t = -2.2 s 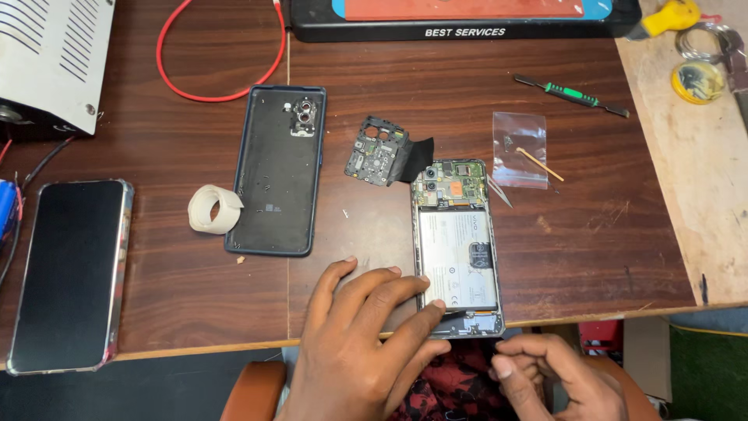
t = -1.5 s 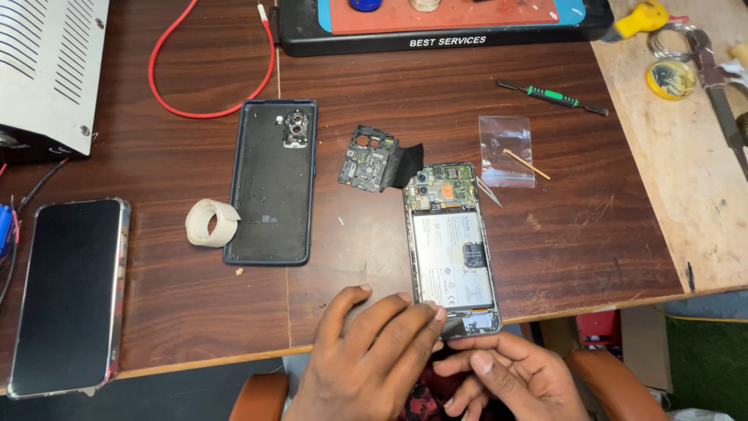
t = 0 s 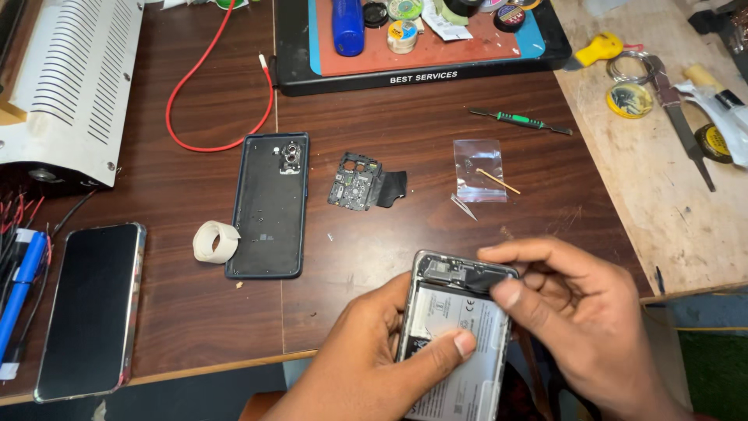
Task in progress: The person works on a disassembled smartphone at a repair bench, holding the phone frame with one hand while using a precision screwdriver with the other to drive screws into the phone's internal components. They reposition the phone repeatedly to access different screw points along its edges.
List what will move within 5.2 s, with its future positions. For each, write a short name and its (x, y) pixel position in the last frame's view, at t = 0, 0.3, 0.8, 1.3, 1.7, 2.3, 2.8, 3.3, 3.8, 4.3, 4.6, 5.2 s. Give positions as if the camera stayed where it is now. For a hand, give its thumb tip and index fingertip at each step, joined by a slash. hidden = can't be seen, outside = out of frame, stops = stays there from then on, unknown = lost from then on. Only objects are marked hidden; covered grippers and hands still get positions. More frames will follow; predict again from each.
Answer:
opened smartphone with exposed battery: (453, 345) (448, 357) (446, 356) (448, 357) (449, 357) (450, 355) (451, 357) (448, 356) (450, 357) (443, 357) stops
left hand: (465, 343)/(473, 294) (464, 306)/(450, 298) (449, 288)/(441, 300) (463, 307)/(447, 304) (461, 305)/(448, 303) (464, 301)/(450, 298) (468, 313)/(449, 306) (462, 299)/(450, 299) (464, 316)/(449, 299) (455, 299)/(440, 290) (457, 296)/(441, 290) (449, 305)/(437, 289)
right hand: (498, 294)/(485, 257) (489, 278)/(468, 269) (496, 305)/(472, 258) (495, 312)/(467, 265) (493, 310)/(467, 266) (504, 312)/(477, 255) (498, 306)/(474, 268) (494, 309)/(469, 255) (494, 307)/(472, 271) (486, 300)/(474, 267) (496, 305)/(479, 264) (483, 299)/(475, 257)

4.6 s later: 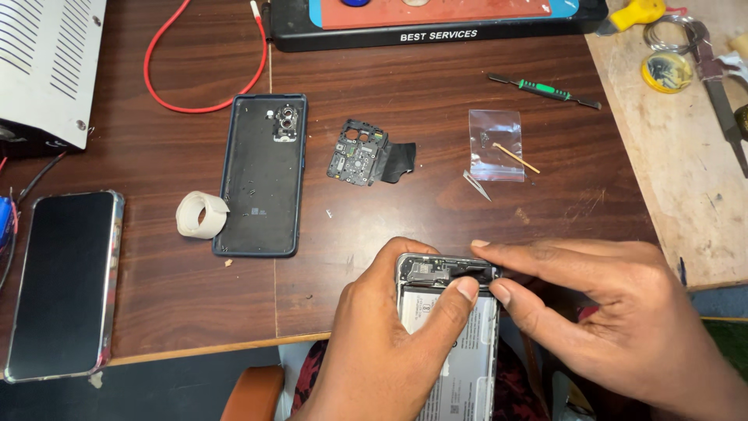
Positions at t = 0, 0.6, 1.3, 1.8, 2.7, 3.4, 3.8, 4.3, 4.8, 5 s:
left hand: (465, 284)/(446, 275) (456, 292)/(442, 273) (462, 301)/(447, 277) (463, 291)/(445, 265) (470, 291)/(451, 278) (478, 298)/(455, 277) (458, 310)/(446, 283) (438, 311)/(450, 280) (437, 323)/(441, 273) (430, 323)/(443, 273)
right hand: (506, 294)/(489, 249) (492, 286)/(487, 242) (502, 298)/(496, 253) (492, 281)/(495, 247) (511, 282)/(502, 252) (508, 288)/(495, 260) (500, 292)/(494, 265) (483, 289)/(484, 261) (459, 289)/(472, 256) (454, 293)/(472, 257)

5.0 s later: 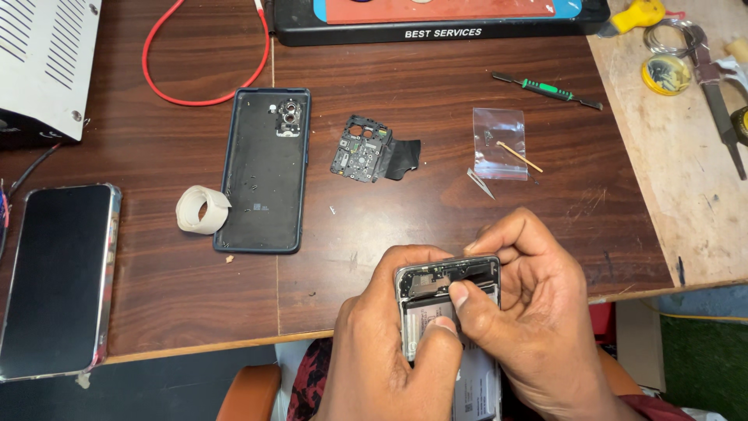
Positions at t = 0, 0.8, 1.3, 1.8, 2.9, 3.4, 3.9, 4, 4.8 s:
opened smartphone with exposed battery: (450, 343) (462, 347) (477, 351) (486, 351) (498, 352) (497, 352) (490, 369) (492, 370) (496, 379)
left hand: (434, 321)/(447, 270) (435, 329)/(452, 270) (429, 310)/(468, 288) (445, 332)/(476, 287) (452, 307)/(468, 322) (451, 299)/(478, 300) (460, 326)/(482, 315) (471, 326)/(494, 315) (476, 331)/(484, 332)
right hand: (458, 290)/(476, 255) (454, 289)/(455, 254) (459, 289)/(472, 266) (455, 300)/(481, 271) (466, 289)/(507, 267) (474, 288)/(518, 269) (497, 305)/(489, 270) (497, 309)/(488, 277) (506, 312)/(501, 287)

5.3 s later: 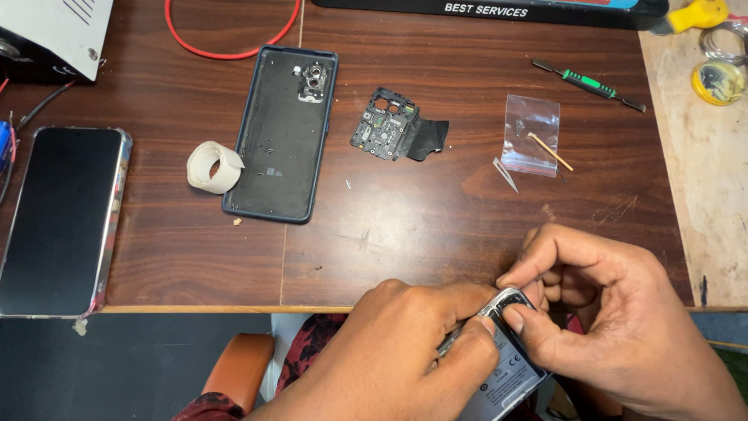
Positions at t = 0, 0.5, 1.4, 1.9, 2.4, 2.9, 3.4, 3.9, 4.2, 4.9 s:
opened smartphone with exposed battery: (493, 379) (492, 382) (498, 394) (505, 398) (503, 394) (505, 394) (451, 225) (414, 269) (422, 280) (363, 298)
left hand: (483, 332)/(486, 333) (484, 335)/(486, 339) (489, 342)/(520, 364) (491, 359)/(521, 363) (477, 361)/(516, 343) (480, 361)/(500, 358) (243, 159)/(400, 172) (422, 262)/(428, 208) (435, 278)/(441, 226) (356, 311)/(373, 225)
right hand: (505, 315)/(513, 292) (503, 322)/(519, 296) (531, 303)/(511, 293) (520, 314)/(511, 306) (520, 337)/(505, 310) (514, 330)/(510, 315) (542, 286)/(541, 268) (482, 349)/(474, 323) (502, 259)/(496, 219) (410, 163)/(428, 89)

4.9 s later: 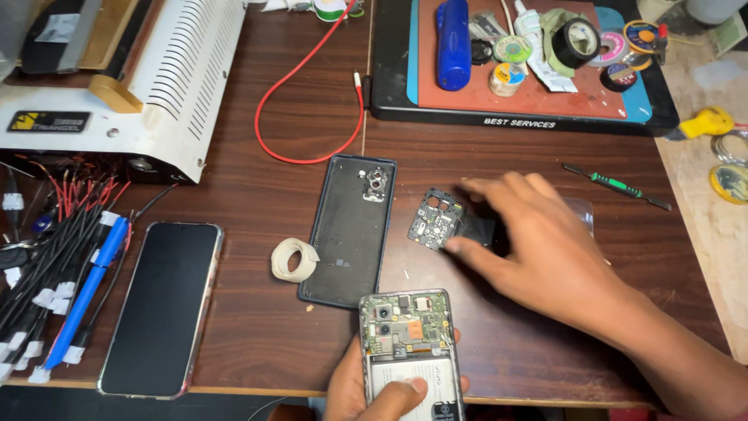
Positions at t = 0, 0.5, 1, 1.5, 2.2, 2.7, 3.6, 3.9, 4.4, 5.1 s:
opened smartphone with exposed battery: (411, 377) (423, 367) (415, 350) (425, 352) (461, 348) (475, 337) (460, 328) (476, 344) (485, 363) (493, 365)
black motherboard cover with graphite flap: (442, 222) (461, 224) (500, 269) (506, 281) (595, 277) (636, 288) (547, 320) (569, 348) (527, 335) (510, 313)
left hand: (407, 392)/(417, 301) (419, 390)/(425, 299) (422, 356)/(426, 286) (430, 354)/(438, 290) (468, 345)/(475, 290) (484, 336)/(489, 286) (473, 333)/(476, 282) (488, 342)/(488, 293) (482, 358)/(506, 308) (487, 358)/(511, 316)
right hand: (456, 249)/(471, 184) (468, 229)/(482, 199) (544, 256)/(510, 244) (522, 284)/(510, 252) (657, 272)/(577, 250) (691, 293)/(618, 256) (561, 330)/(548, 261) (584, 341)/(572, 285) (560, 319)/(551, 291) (537, 307)/(535, 274)

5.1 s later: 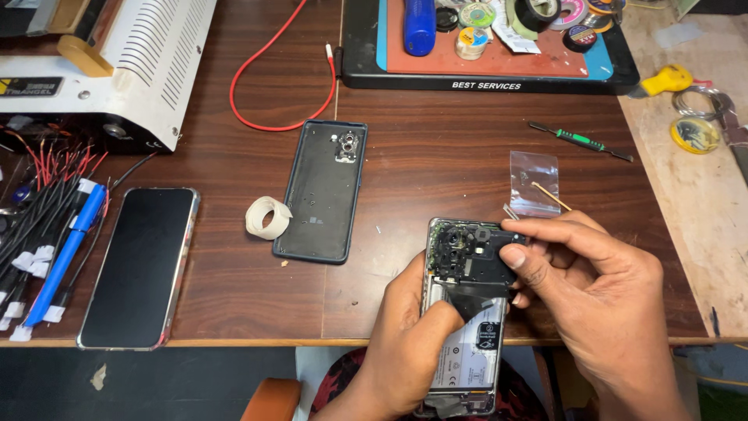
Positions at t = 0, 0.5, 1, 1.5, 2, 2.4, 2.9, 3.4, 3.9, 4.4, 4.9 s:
opened smartphone with exposed battery: (465, 313) (469, 314) (467, 314) (472, 325) (473, 327) (473, 330) (475, 335) (468, 335) (455, 321) (453, 319) (469, 325)
black motherboard cover with graphite flap: (475, 255) (474, 254) (473, 254) (479, 271) (482, 275) (483, 279) (484, 285) (475, 284) (460, 269) (456, 266) (476, 275)
left hand: (459, 306)/(482, 267) (467, 326)/(487, 266) (460, 326)/(486, 264) (424, 263)/(474, 286) (458, 274)/(497, 290) (480, 291)/(502, 295) (478, 295)/(501, 294) (475, 293)/(492, 291) (463, 276)/(483, 273) (458, 275)/(479, 275) (477, 287)/(493, 275)
right hand: (507, 257)/(505, 227) (508, 253)/(516, 216) (506, 251)/(518, 218) (517, 268)/(510, 243) (519, 274)/(511, 247) (532, 274)/(513, 254) (533, 282)/(511, 266) (524, 286)/(505, 259) (504, 294)/(491, 270) (507, 280)/(495, 279) (506, 263)/(477, 236)

